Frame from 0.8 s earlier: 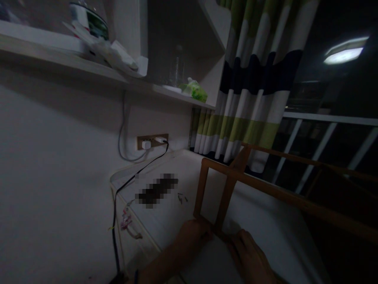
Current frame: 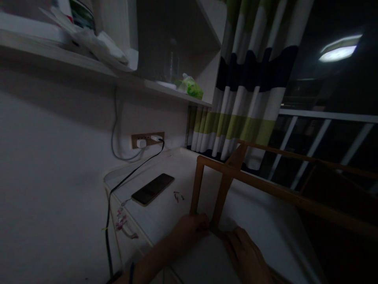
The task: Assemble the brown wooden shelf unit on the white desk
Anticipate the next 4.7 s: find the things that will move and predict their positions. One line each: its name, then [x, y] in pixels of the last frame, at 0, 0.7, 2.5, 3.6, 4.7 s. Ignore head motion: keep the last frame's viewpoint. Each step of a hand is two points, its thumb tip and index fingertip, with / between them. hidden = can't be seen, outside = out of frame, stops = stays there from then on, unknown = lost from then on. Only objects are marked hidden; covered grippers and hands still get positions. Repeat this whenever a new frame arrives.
brown wooden shelf unit: [307, 202] [304, 200] [300, 204] [368, 260] outside
left hand: [205, 233]/[207, 230] [207, 235]/[209, 225] [207, 248]/[203, 234] outside/[186, 270] outside/[173, 276]
right hand: [230, 240]/[225, 238] [221, 237]/[218, 227] [221, 250]/[209, 243] [193, 278]/[201, 267] outside/[191, 278]

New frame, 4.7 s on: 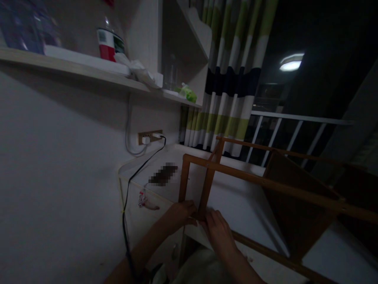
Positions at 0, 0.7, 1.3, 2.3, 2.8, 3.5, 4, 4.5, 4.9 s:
left hand: [197, 226]/[195, 216] [200, 229]/[196, 217] [199, 227]/[196, 217] [198, 227]/[198, 214] [196, 243]/[199, 248] [194, 230]/[195, 243] [197, 228]/[197, 239] stops
right hand: [205, 224]/[205, 215] [214, 231]/[210, 218] [208, 253]/[205, 238] [212, 248]/[203, 238] [204, 246]/[197, 239] [201, 242]/[198, 237] [203, 240]/[197, 236] stops

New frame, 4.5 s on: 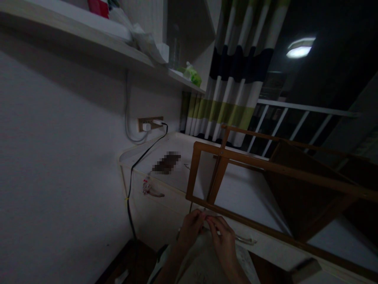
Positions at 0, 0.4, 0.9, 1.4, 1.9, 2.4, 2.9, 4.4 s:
metal hex key: [207, 220] [207, 220] [206, 219] [205, 216] [205, 217] [205, 217] [205, 217] [202, 214]
left hand: [204, 212]/[203, 224] [204, 214]/[203, 224] [204, 213]/[202, 224] [201, 212]/[202, 210] [202, 213]/[204, 210] [202, 213]/[204, 210] [205, 217]/[204, 210] [195, 214]/[196, 220]
right hand: [211, 223]/[205, 220] [211, 223]/[205, 220] [210, 223]/[204, 220] [211, 222]/[205, 219] [211, 223]/[204, 219] [210, 222]/[204, 218] [208, 221]/[203, 222] [203, 216]/[198, 220]

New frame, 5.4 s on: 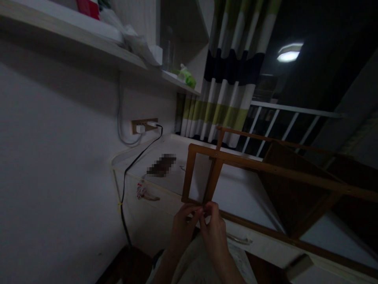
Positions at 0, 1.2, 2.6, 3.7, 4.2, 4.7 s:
metal hex key: [202, 210] [201, 215] [200, 214] [205, 216] [201, 218] [199, 215]
left hand: [201, 211]/[202, 211] [203, 219]/[206, 219] [194, 216]/[191, 215] [200, 219]/[200, 212] [197, 220]/[200, 222] [196, 216]/[198, 223]
right hand: [203, 211]/[204, 209] [206, 222]/[203, 226] [208, 219]/[200, 216] [221, 227]/[213, 218] [206, 225]/[202, 227] [201, 219]/[196, 225]

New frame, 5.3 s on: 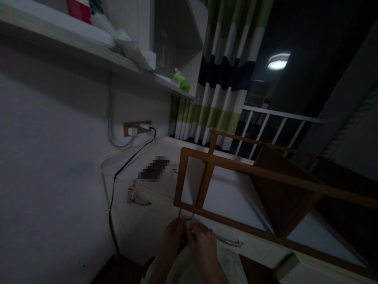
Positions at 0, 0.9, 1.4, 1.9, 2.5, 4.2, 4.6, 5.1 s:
metal hex key: [189, 219] [188, 217] [188, 216] [192, 210] [197, 217] [192, 219] [186, 217] [188, 215]
left hand: [185, 218]/[185, 229] [183, 214]/[182, 221] [184, 212]/[184, 218] [192, 215]/[191, 212] [193, 222]/[189, 221] [187, 220]/[188, 228] [180, 212]/[181, 220] [180, 211]/[182, 218]
right hand: [189, 229]/[189, 234] [196, 231]/[195, 234] [199, 226]/[195, 221] [204, 221]/[191, 208] [211, 220]/[204, 217] [193, 227]/[189, 229] [195, 224]/[190, 220] [198, 226]/[192, 222]

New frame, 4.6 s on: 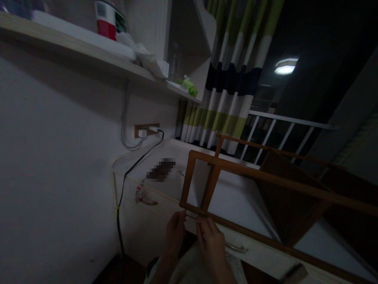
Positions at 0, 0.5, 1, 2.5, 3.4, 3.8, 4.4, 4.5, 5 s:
metal hex key: [191, 218] [193, 216] [194, 217] [200, 216] [199, 222] [197, 221] [193, 219] [192, 218] [195, 213]
left hand: [185, 212]/[186, 220] [186, 211]/[187, 219] [186, 212]/[187, 219] [197, 217]/[199, 221] [198, 223]/[200, 228] unknown
right hand: [200, 225]/[195, 221] [203, 227]/[198, 223] [200, 229]/[194, 224] [208, 216]/[201, 210] [205, 228]/[199, 230] [201, 228]/[195, 229] [199, 224]/[195, 222] [197, 223]/[193, 220] [198, 215]/[195, 209]

